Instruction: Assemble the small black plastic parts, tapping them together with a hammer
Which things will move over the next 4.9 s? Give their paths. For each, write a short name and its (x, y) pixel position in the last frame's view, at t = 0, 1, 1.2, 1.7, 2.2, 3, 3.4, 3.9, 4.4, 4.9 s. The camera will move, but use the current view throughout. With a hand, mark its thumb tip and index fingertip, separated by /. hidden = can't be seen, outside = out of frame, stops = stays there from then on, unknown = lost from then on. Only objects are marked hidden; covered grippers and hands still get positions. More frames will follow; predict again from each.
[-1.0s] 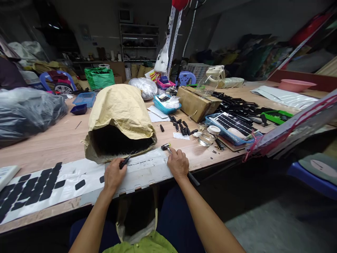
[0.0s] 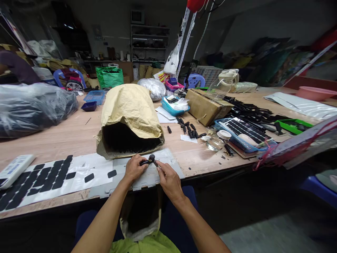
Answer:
small hammer with yellow and black head: (155, 162) (174, 150) (173, 150) (173, 150) (173, 149) (173, 150) (174, 149) (173, 151) (155, 163) (156, 159)
small black plastic part: hidden hidden hidden hidden hidden (116, 150) (145, 163) stops
left hand: (146, 164)/(148, 161) (146, 165)/(148, 162) (149, 170)/(150, 168) (147, 210)/(147, 207) (158, 205)/(161, 199) (120, 150)/(116, 143) (147, 165)/(148, 158) (147, 164)/(146, 163) stops
right hand: (160, 168)/(155, 160) (178, 154)/(175, 149) (177, 154)/(175, 149) (176, 154)/(175, 149) (176, 154)/(175, 148) (176, 154)/(175, 148) (176, 154)/(175, 148) (176, 156)/(173, 150) (160, 168)/(155, 161) (161, 164)/(157, 159)

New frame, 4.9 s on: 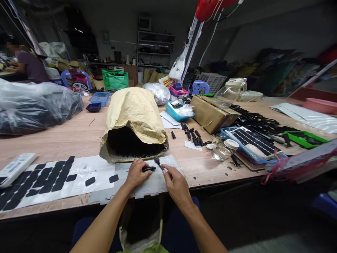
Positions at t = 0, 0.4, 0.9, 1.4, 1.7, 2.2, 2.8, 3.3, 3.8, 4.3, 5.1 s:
small hammer with yellow and black head: (160, 166) (178, 157) (177, 157) (177, 157) (177, 157) (177, 157) (177, 158) (177, 157) (175, 160) (160, 174) (156, 172)
small black plastic part: (148, 169) (150, 169) (164, 227) hidden hidden hidden hidden hidden hidden hidden hidden
small black plastic part: hidden hidden hidden hidden hidden hidden (118, 148) (151, 169) stops
left hand: (150, 171)/(150, 169) (151, 171)/(150, 170) (163, 228)/(163, 223) unknown
right hand: (166, 171)/(162, 165) (181, 163)/(180, 157) (180, 162)/(179, 157) (180, 162)/(179, 157) (180, 162)/(179, 157) (180, 162)/(179, 156) (180, 162)/(179, 157) (180, 162)/(179, 157) (178, 165)/(175, 159) (165, 178)/(160, 169) (162, 177)/(157, 169)

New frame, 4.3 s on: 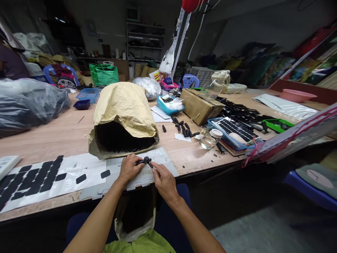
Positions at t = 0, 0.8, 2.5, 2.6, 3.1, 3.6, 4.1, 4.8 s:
small hammer with yellow and black head: (151, 165) (146, 164) (168, 149) stops
small black plastic part: hidden hidden hidden hidden hidden (115, 148) (140, 161) (140, 162)
left hand: (143, 162)/(143, 160) (142, 164)/(143, 162) (136, 193)/(138, 209) (135, 193)/(137, 208) (128, 159)/(130, 163) (118, 150)/(115, 151) (138, 164)/(139, 160) (139, 164)/(140, 161)
right hand: (156, 169)/(150, 161) (152, 168)/(148, 161) (171, 153)/(169, 148) stops

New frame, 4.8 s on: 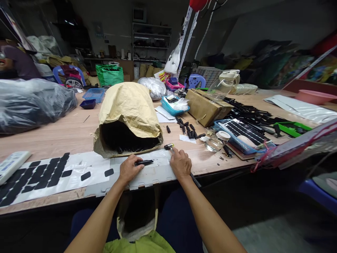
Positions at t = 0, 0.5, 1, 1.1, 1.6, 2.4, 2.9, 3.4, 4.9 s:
small hammer with yellow and black head: (172, 150) (175, 155) (175, 155) (175, 155) (173, 151) (157, 163) (153, 162) (166, 156) (173, 150)
left hand: (142, 165)/(143, 161) (141, 163)/(143, 161) (140, 164)/(143, 162) (141, 164)/(144, 162) (143, 165)/(144, 162) (145, 164)/(146, 162) (145, 164)/(145, 162) (144, 166)/(145, 162) (147, 207)/(148, 204)
right hand: (175, 154)/(174, 149) (146, 163)/(145, 160) (145, 164)/(145, 163) (149, 162)/(150, 158) (177, 156)/(177, 158) (162, 171)/(157, 161) (158, 171)/(154, 160) (171, 164)/(167, 155) (176, 157)/(175, 149)

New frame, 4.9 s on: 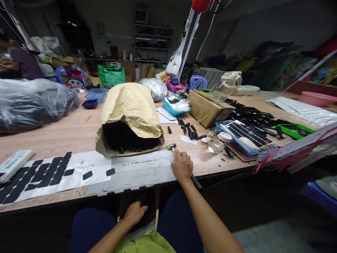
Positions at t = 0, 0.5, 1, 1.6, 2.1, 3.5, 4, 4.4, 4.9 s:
small hammer with yellow and black head: (174, 150) (174, 150) (174, 150) (174, 149) (152, 164) (174, 146) stops
small black plastic part: hidden hidden (144, 161) (146, 162) (144, 163) (151, 168) hidden hidden hidden
left hand: (148, 207)/(148, 204) (122, 146)/(119, 149) (143, 164)/(143, 161) (145, 165)/(145, 162) (146, 165)/(146, 162) (146, 170)/(149, 170) unknown
right hand: (177, 157)/(176, 150) (177, 158)/(176, 150) (177, 157)/(176, 150) (177, 157)/(175, 149) (159, 171)/(153, 162) (176, 152)/(176, 146) stops

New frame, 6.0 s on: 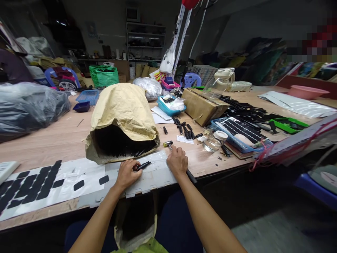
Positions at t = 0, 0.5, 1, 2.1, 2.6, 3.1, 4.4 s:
small hammer with yellow and black head: (170, 147) (165, 154) (151, 167) (171, 149) stops
left hand: (140, 170)/(141, 168) (142, 169)/(141, 166) (142, 168)/(142, 167) (143, 169)/(142, 167) (143, 217)/(144, 220) (150, 218)/(150, 215) (140, 167)/(140, 163)
right hand: (172, 153)/(172, 147) (168, 159)/(165, 152) (156, 173)/(151, 164) (173, 154)/(172, 148) stops

